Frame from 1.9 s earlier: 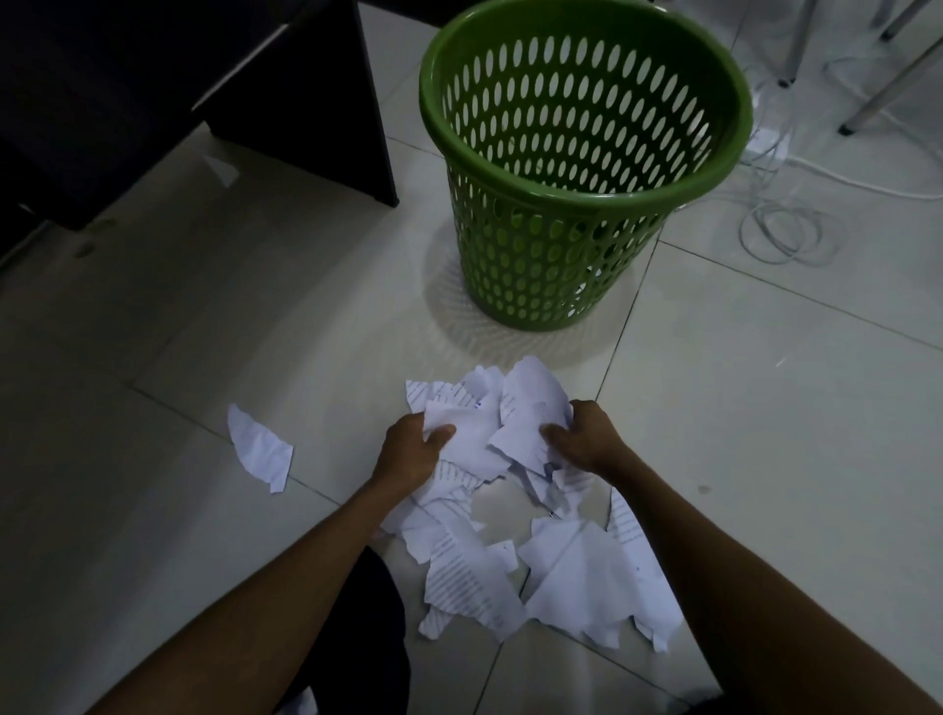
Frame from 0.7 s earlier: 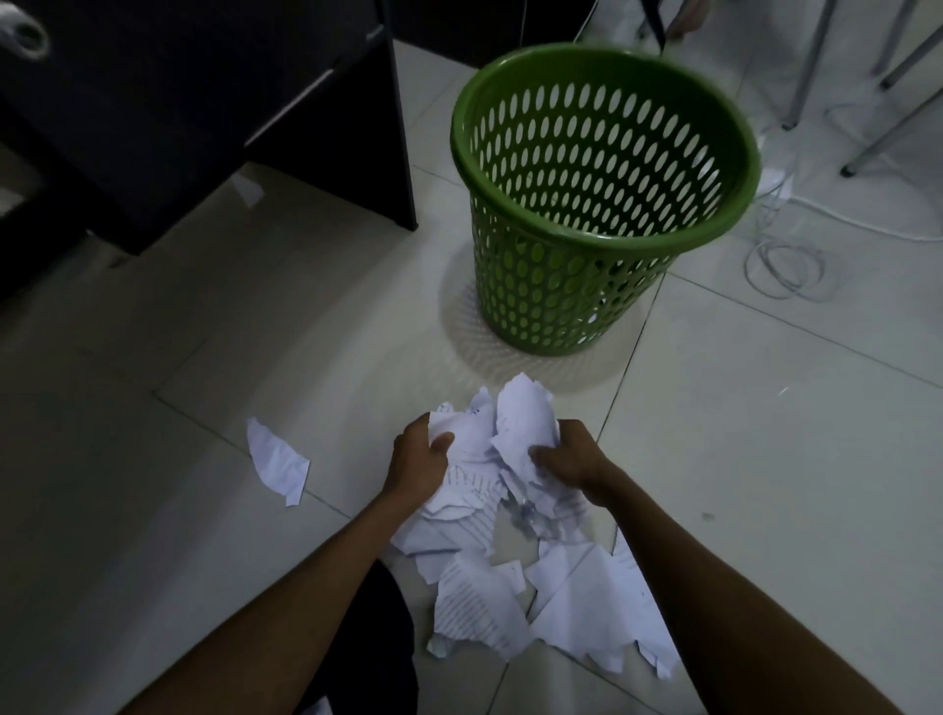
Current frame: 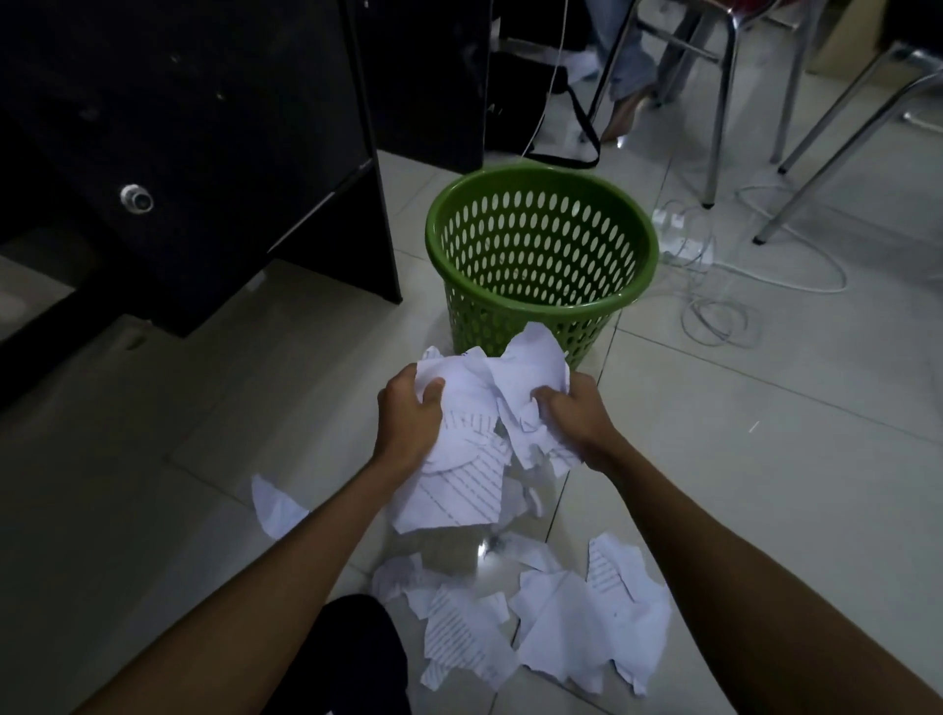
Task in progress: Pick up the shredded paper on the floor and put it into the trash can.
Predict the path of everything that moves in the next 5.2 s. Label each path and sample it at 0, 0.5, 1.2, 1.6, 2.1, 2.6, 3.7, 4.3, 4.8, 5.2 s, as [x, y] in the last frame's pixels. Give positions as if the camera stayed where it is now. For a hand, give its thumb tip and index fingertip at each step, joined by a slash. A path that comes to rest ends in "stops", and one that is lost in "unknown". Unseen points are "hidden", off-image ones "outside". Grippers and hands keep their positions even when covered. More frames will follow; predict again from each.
bunch of torn white paper: [458, 439] [469, 405] [495, 277] [497, 248] [502, 237] [506, 292] [489, 343] stops
bunch of torn white paper: [532, 395] [557, 366] [605, 246] [603, 223] [583, 230] [578, 238] [551, 314] [539, 346] stops
left hand: [436, 376]/[421, 364] [449, 330]/[433, 314] [471, 213]/[462, 200] [459, 190]/[444, 183] [476, 214]/[459, 196] [498, 229]/[486, 241] [501, 279]/[478, 309] [483, 273]/[474, 307] [475, 271]/[460, 308] [464, 268]/[455, 298]
right hand: [541, 398]/[538, 408] [566, 370]/[583, 370] [611, 265]/[617, 269] [618, 236]/[614, 235] [601, 237]/[596, 239] [593, 235]/[599, 243] [568, 286]/[579, 278] [556, 283]/[557, 287] [555, 277]/[554, 282] [569, 268]/[570, 271]

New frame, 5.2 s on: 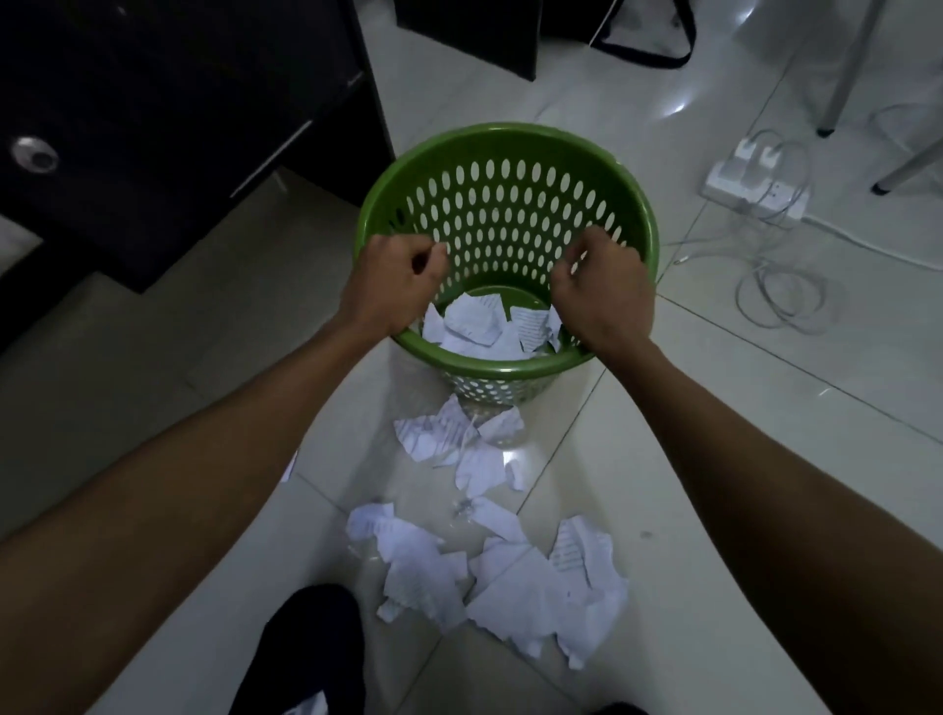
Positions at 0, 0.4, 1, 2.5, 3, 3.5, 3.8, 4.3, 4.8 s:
small bunch of torn printed paper: [413, 563] [413, 563] [413, 563] [424, 581] [425, 576] [432, 585] [440, 590] [436, 603] [422, 619]
bunch of large torn paper pieces: [548, 590] [548, 590] [548, 590] [552, 583] [556, 569] [552, 571] [543, 566] [523, 578] [506, 589]
left hand: [440, 242]/[425, 280] [434, 231]/[427, 268] [343, 350]/[343, 335] [436, 596]/[400, 531] [429, 595]/[408, 535] [422, 594]/[415, 553] [416, 589]/[425, 556] [431, 605]/[433, 594] [409, 618]/[409, 622]
right hand: [568, 252]/[573, 253] [566, 249]/[570, 249] [512, 354]/[522, 317] [512, 673]/[507, 591] [512, 621]/[526, 555] [517, 613]/[514, 575] [510, 621]/[533, 554] [519, 628]/[517, 580] [532, 611]/[532, 601]

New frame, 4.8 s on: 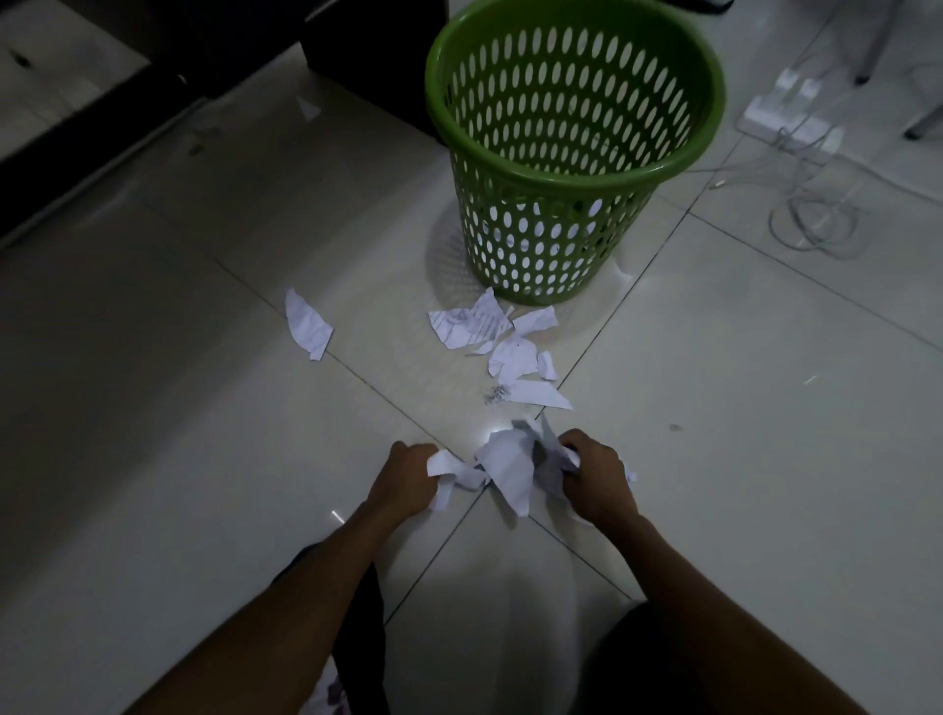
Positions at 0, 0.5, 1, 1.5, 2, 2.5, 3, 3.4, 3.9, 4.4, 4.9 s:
small bunch of torn printed paper: [452, 473] [473, 472] [524, 465] [514, 463] [497, 478] [488, 414] [507, 216] [526, 69] [528, 107] [528, 154] [536, 177]
bunch of large torn paper pieces: [533, 461] [577, 479] [566, 500] [574, 493] [579, 489] [581, 438] [611, 221] [605, 102] [609, 122] [591, 144] [578, 181]
left hand: [440, 471]/[436, 484] [466, 465]/[462, 459] [534, 466]/[519, 444] [511, 480]/[503, 468] [490, 470]/[480, 455] [483, 407]/[477, 395] [514, 167]/[507, 169] [521, 44]/[516, 24] [525, 93]/[519, 62] [534, 115]/[504, 71] [522, 111]/[523, 90]
right hand: [564, 466]/[562, 464] [595, 475]/[596, 487] [584, 492]/[584, 483] [583, 480]/[596, 469] [590, 470]/[595, 454] [584, 402]/[584, 413] [617, 173]/[646, 193] [636, 51]/[630, 34] [641, 90]/[636, 80] [607, 105]/[627, 91] [607, 116]/[629, 87]

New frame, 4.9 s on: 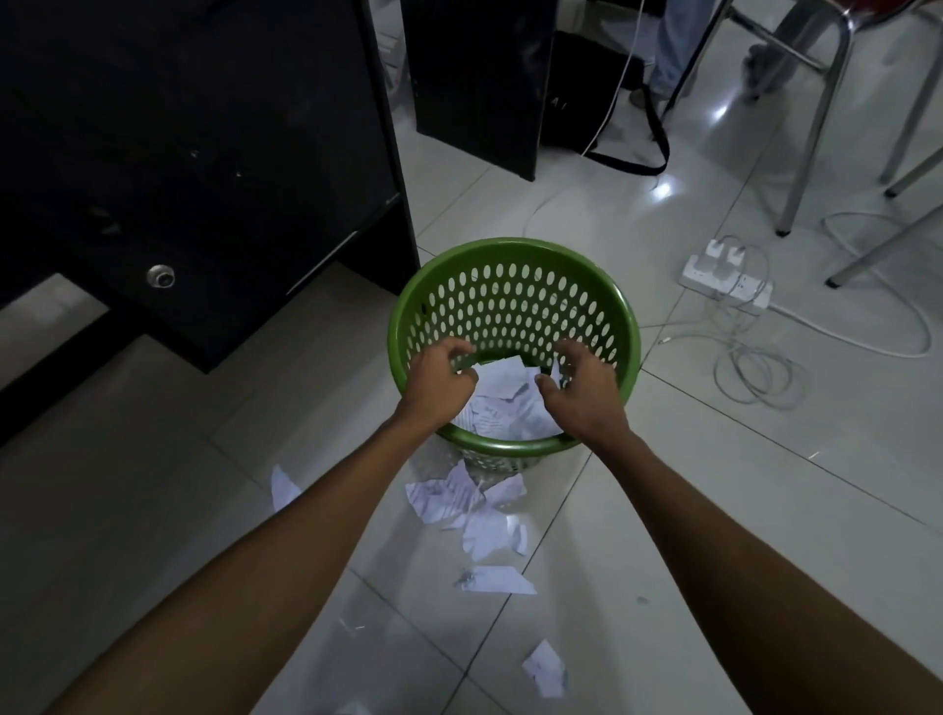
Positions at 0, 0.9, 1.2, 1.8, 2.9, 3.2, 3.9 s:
bunch of crumpled paper scraps: [467, 507] [467, 507] [467, 507] [467, 507] [457, 508] [460, 519] [457, 557]
pointed white paper scrap: [283, 488] [283, 488] [283, 488] [283, 488] [363, 500] [375, 520] [405, 552]
left hand: [469, 369]/[470, 346] [398, 501]/[402, 467] [380, 583]/[382, 552] [363, 633]/[352, 597] [394, 529]/[377, 503] [448, 571]/[416, 493] [461, 590]/[457, 553]
right hand: [540, 374]/[559, 342] [550, 486]/[566, 437] [553, 601]/[562, 546] [541, 692]/[539, 650] [472, 600]/[450, 516] [473, 598]/[454, 528] [475, 595]/[476, 563]

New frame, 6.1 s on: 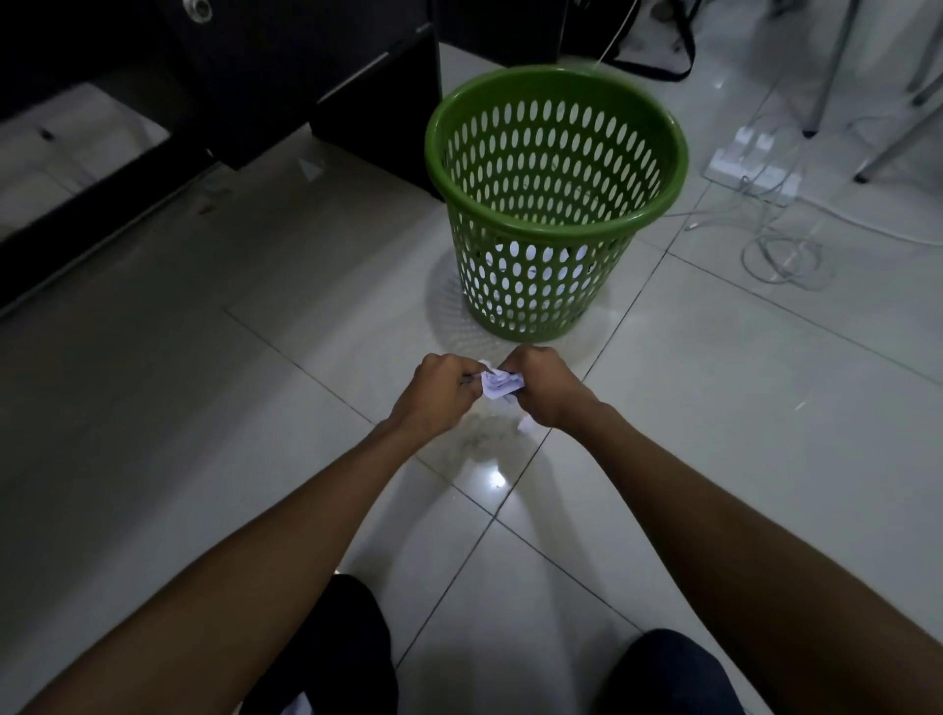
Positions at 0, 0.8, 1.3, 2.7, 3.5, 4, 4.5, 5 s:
bunch of crumpled paper scraps: [501, 383] [529, 230] [554, 165] [541, 229] [541, 229] hidden hidden hidden
left hand: [486, 376]/[492, 382] [509, 212]/[523, 204] [533, 136]/[557, 128] [529, 157]/[528, 163] [523, 164]/[526, 172] [469, 281]/[480, 254] [434, 418]/[431, 384] [463, 452]/[453, 420]
right hand: [526, 414]/[506, 405] [543, 242]/[535, 242] [573, 167]/[569, 173] [586, 185]/[579, 131] [579, 189]/[574, 149] [591, 269]/[575, 231] [562, 389]/[556, 346] [543, 424]/[542, 396]

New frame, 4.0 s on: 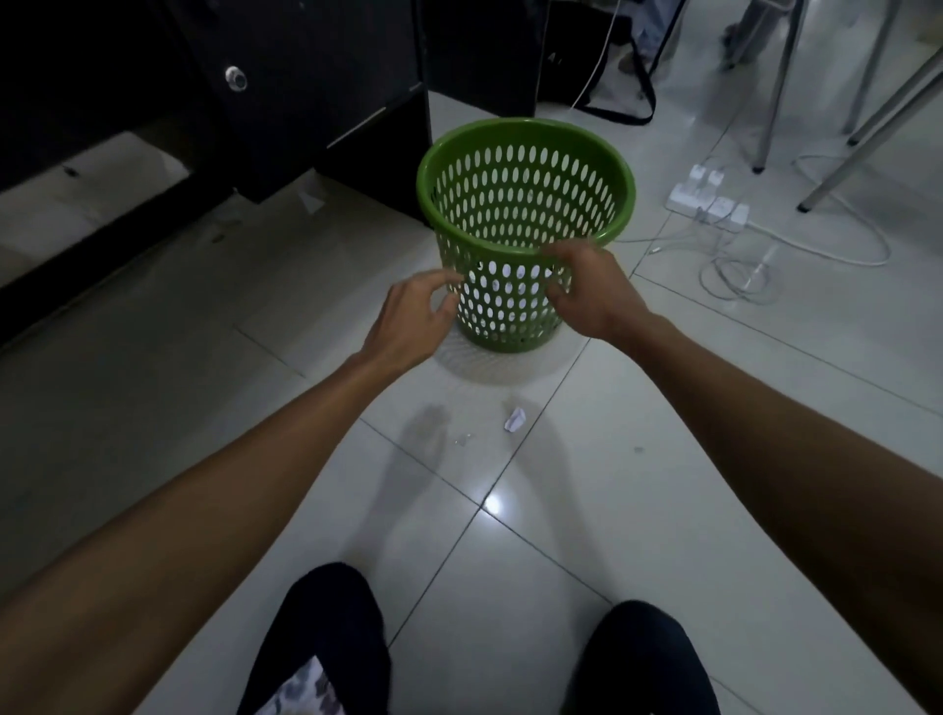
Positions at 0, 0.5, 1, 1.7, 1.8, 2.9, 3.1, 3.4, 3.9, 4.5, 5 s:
small folded paper scrap: [514, 420] [514, 420] [514, 420] [494, 435] [486, 437] [475, 444] [475, 443] [476, 441] [476, 442] [488, 358] [515, 254]
left hand: [452, 294]/[461, 273] [424, 414]/[422, 386] [451, 450]/[442, 422] [456, 447]/[462, 430] [455, 446]/[463, 430] [464, 441]/[464, 449] [459, 440]/[462, 447] [463, 436]/[460, 439] [467, 437]/[462, 439] [476, 358]/[467, 365] [495, 258]/[488, 267]
right hand: [552, 284]/[539, 254] [533, 386]/[528, 350] [522, 423]/[521, 399] [494, 435]/[488, 427] [486, 440]/[479, 428] [476, 445]/[469, 441] [472, 438]/[469, 441] [473, 438]/[472, 444] [471, 442]/[476, 448] [482, 360]/[487, 367] [497, 260]/[497, 257]

